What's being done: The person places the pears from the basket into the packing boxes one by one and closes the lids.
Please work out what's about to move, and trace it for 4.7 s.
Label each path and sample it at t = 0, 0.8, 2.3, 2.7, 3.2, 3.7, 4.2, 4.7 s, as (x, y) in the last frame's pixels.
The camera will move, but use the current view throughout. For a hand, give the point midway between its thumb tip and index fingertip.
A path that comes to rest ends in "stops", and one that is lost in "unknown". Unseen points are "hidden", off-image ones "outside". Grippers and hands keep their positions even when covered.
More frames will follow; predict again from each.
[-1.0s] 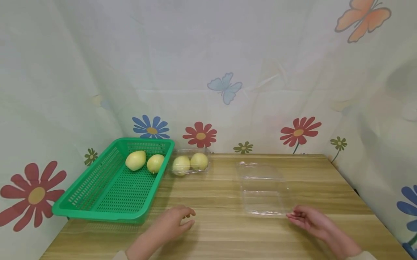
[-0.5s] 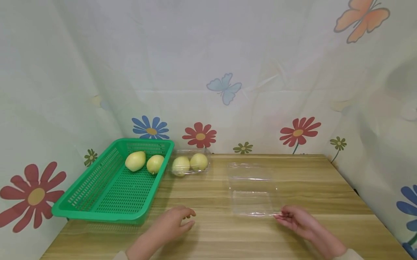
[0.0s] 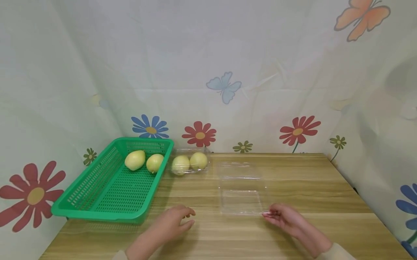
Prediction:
left hand: (191, 218) (188, 214) (155, 138) (153, 138) (153, 147) (153, 154) (156, 157) (156, 158)
right hand: (263, 207) (255, 207) stops

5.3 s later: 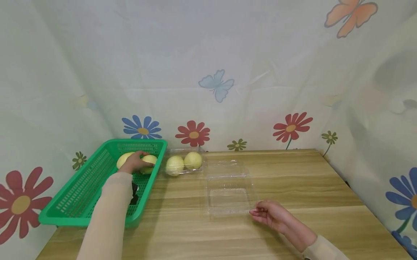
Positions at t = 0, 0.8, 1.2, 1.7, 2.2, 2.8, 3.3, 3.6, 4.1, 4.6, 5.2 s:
yellow pear: (148, 164) (142, 150) (136, 141) (135, 132) (145, 127) (160, 134) (183, 153) (198, 165) (215, 174) (227, 179) (237, 183)
left hand: (148, 159) (141, 144) (136, 136) (135, 127) (141, 122) (156, 130) (177, 148) (192, 160) (210, 170) (221, 175) (233, 179)

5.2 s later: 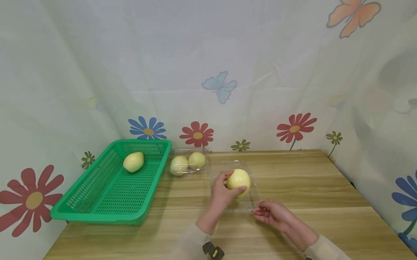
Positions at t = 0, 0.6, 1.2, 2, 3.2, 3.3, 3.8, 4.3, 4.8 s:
yellow pear: (238, 183) (242, 186) (244, 190) stops
left hand: (235, 179) (240, 181) (242, 185) (244, 187) (235, 178) (234, 178) (231, 175) (227, 168) (215, 149)

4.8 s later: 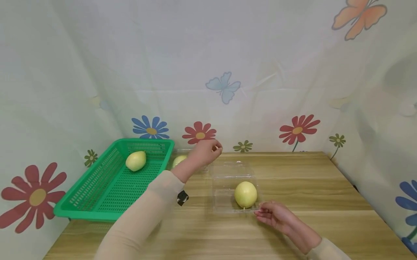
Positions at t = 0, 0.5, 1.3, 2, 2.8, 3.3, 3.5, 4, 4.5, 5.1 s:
yellow pear: (136, 161) (136, 161) (136, 161) (136, 161) (137, 159) (139, 159) (139, 160) (138, 165) (137, 159) (137, 142)
left hand: (218, 150) (199, 137) (163, 130) (147, 145) (141, 157) (142, 158) (142, 159) (140, 163) (140, 155) (139, 137)

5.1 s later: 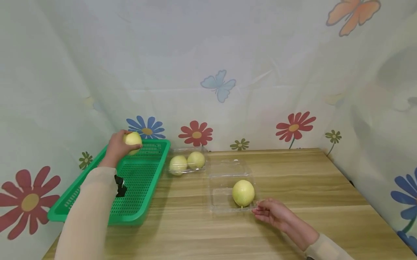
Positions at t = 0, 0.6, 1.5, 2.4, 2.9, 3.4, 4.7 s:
yellow pear: (132, 143) (130, 135) (140, 135) (166, 152) (192, 162) (209, 175) (224, 189)
left hand: (135, 138) (133, 130) (142, 130) (167, 145) (191, 156) (208, 169) (224, 185)

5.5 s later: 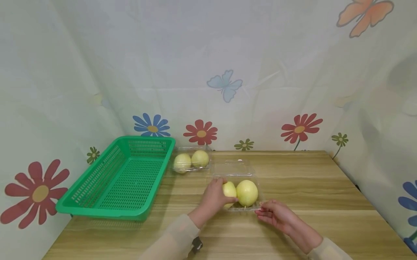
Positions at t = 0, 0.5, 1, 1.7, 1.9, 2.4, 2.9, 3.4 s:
clear plastic clamshell box: (236, 186) (236, 186) (236, 186) (236, 186) (236, 186) (236, 185) (236, 182) (236, 177)
left hand: (228, 190) (228, 184) (211, 180) (209, 200) (211, 200) (211, 199) (211, 196) (211, 195)
right hand: (256, 205) (255, 204) (263, 198) (260, 174) (256, 171) (245, 168) (245, 164) (247, 159)

